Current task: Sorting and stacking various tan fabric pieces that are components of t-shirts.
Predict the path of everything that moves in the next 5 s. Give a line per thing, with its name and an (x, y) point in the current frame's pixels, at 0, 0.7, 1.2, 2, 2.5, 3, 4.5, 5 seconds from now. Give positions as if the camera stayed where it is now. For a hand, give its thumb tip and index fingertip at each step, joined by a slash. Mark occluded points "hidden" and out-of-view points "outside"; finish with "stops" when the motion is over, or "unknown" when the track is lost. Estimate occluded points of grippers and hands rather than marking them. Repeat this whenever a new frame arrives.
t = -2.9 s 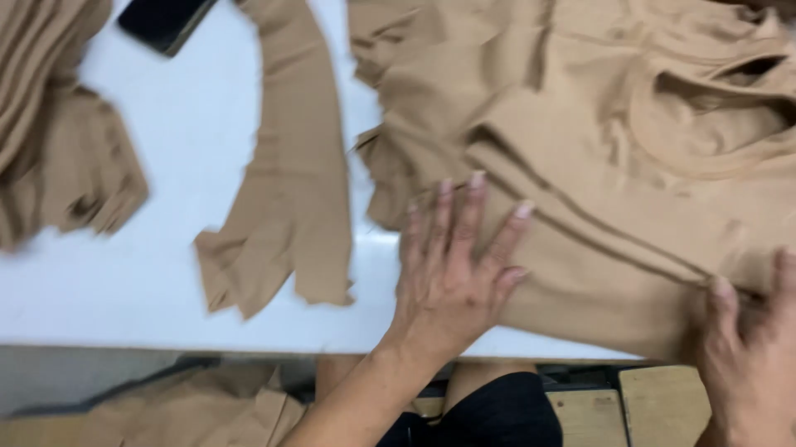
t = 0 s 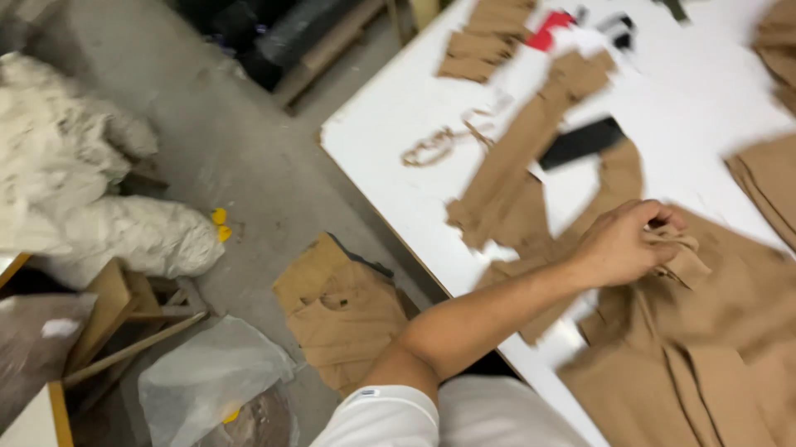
tan t-shirt body: (728, 348) outside outside outside outside (760, 423) hidden hidden
small folded tan cuff pieces: (678, 255) outside outside outside outside hidden hidden hidden
left hand: (673, 247)/(679, 230) (740, 443)/(740, 409) outside outside/(729, 433) outside/(704, 434) (584, 333)/(591, 340) unknown
right hand: (717, 404)/(762, 409) outside outside outside outside (648, 446)/(674, 404) unknown

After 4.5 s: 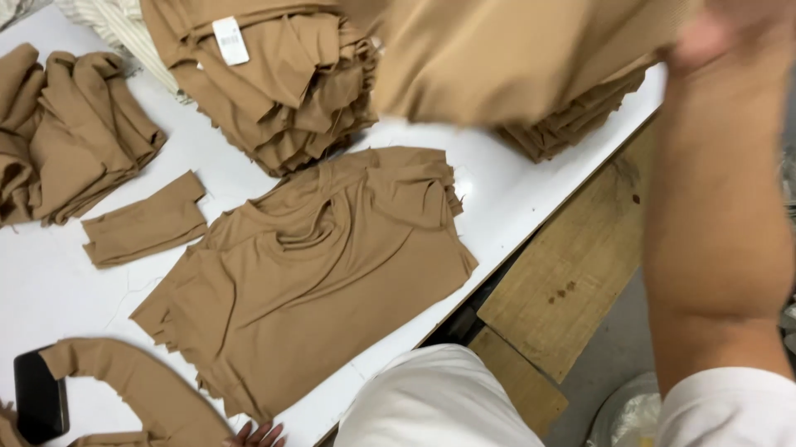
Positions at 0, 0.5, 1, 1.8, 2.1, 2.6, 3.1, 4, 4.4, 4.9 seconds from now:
tan t-shirt body: (522, 56) (615, 52) (511, 99) hidden hidden hidden hidden hidden hidden hidden
tan t-shirt body: (323, 292) (323, 292) (337, 275) (299, 226) (255, 185) (336, 263) (361, 232) (395, 225) stops
ragged-ended tan fabric strip: (155, 385) (155, 385) (155, 385) (155, 385) (155, 385) (155, 385) (128, 386) (192, 405) (168, 383) (128, 383)
right hand: (660, 7)/outside (666, 15)/(662, 13) (443, 243)/(459, 219) unknown

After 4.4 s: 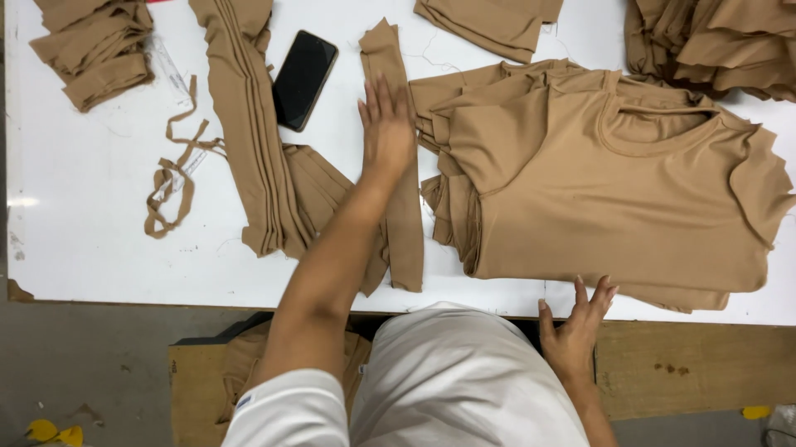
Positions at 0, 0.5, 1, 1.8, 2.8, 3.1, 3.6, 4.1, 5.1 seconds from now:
long tan fabric band: hidden hidden hidden (241, 145) (205, 145) (186, 146) (305, 146) (561, 144) (580, 206)
left hand: (410, 118)/(401, 89) (412, 189)/(399, 158) (318, 197)/(291, 177) (227, 220)/(227, 216) (194, 247)/(190, 258) (157, 252)/(165, 263) unknown
right hand: (544, 304)/(581, 277) (508, 286)/(565, 237) (509, 287)/(566, 239) (509, 281)/(571, 241) (510, 277)/(572, 237) (508, 278)/(570, 239) (540, 284)/(565, 249) (778, 353)/(633, 284) outside

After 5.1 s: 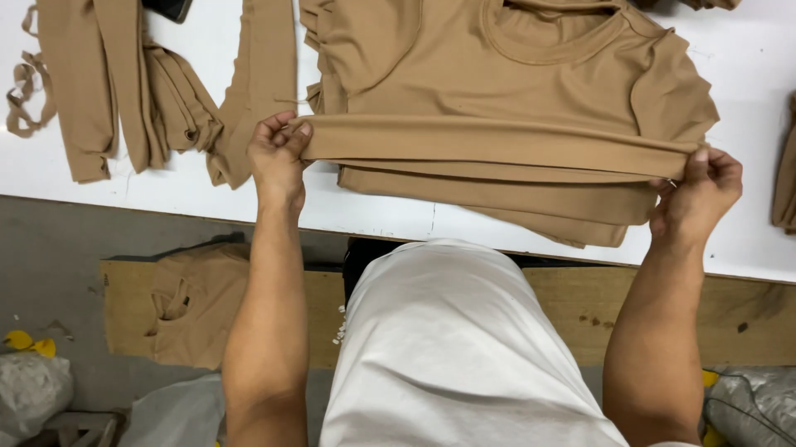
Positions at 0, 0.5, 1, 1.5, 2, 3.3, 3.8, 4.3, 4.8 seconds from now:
long tan fabric band: (498, 147) (488, 154) (507, 135) (328, 295) (265, 318) stops
long tan fabric band: (128, 68) (128, 68) hidden hidden hidden (103, 23) (92, 110) (76, 249) (250, 368)
left hand: (308, 128)/(294, 118) (339, 138)/(329, 134) (292, 186)/(278, 177) (230, 422)/(222, 427) (234, 445)/outside (82, 146)/(85, 132) unknown
right hand: (692, 152)/(697, 155) (641, 166)/(659, 160) (656, 175)/(654, 169) (321, 249)/(319, 232) (288, 282)/(284, 262) (339, 236)/(342, 214) (327, 227)/(329, 203) (126, 312)/(116, 253) (305, 346)/(304, 337)

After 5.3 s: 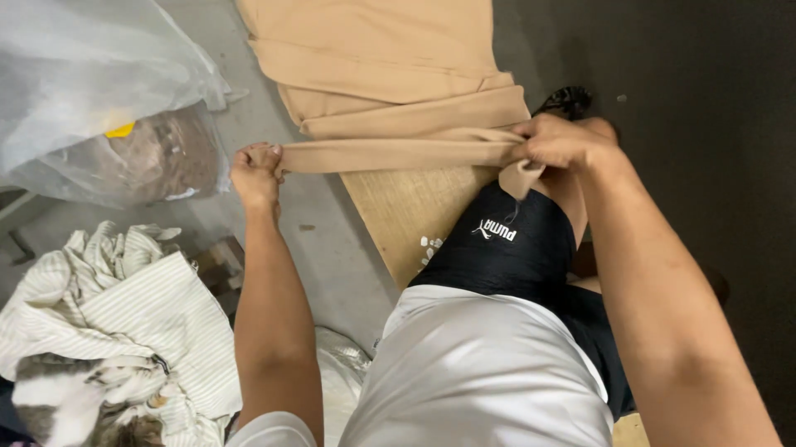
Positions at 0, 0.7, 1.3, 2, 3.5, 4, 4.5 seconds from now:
long tan fabric band: (417, 115) (417, 115) (417, 115) (417, 115) (400, 83) (366, 84) (371, 108)
long tan fabric band: (398, 154) (399, 144) (413, 144) (394, 96) (458, 233) stops
left hand: (277, 147)/(266, 147) (285, 151)/(276, 147) (296, 144)/(292, 132) (264, 77)/(244, 58) (280, 93)/(282, 83) (147, 40)/(151, 66) (198, 101)/(202, 77)
right hand: (499, 162)/(499, 152) (525, 114)/(532, 97) (537, 106)/(544, 98) (523, 81)/(559, 60) (525, 103)/(531, 54) (551, 78)/(561, 80) (524, 133)/(523, 88)

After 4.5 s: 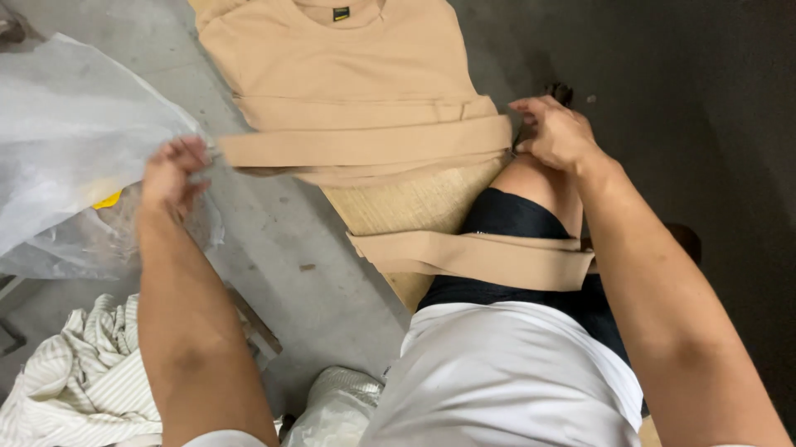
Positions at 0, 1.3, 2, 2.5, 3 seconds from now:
long tan fabric band: (367, 147) (394, 145) (394, 145) (394, 145) hidden
long tan fabric band: (473, 258) (388, 188) (386, 188) (624, 253) outside
left hand: (196, 165)/(198, 141) (243, 200)/(229, 204) (251, 206)/(238, 209) unknown
right hand: (521, 149)/(512, 107) (508, 161)/(514, 141) (502, 156)/(519, 144) outside/(784, 297) outside

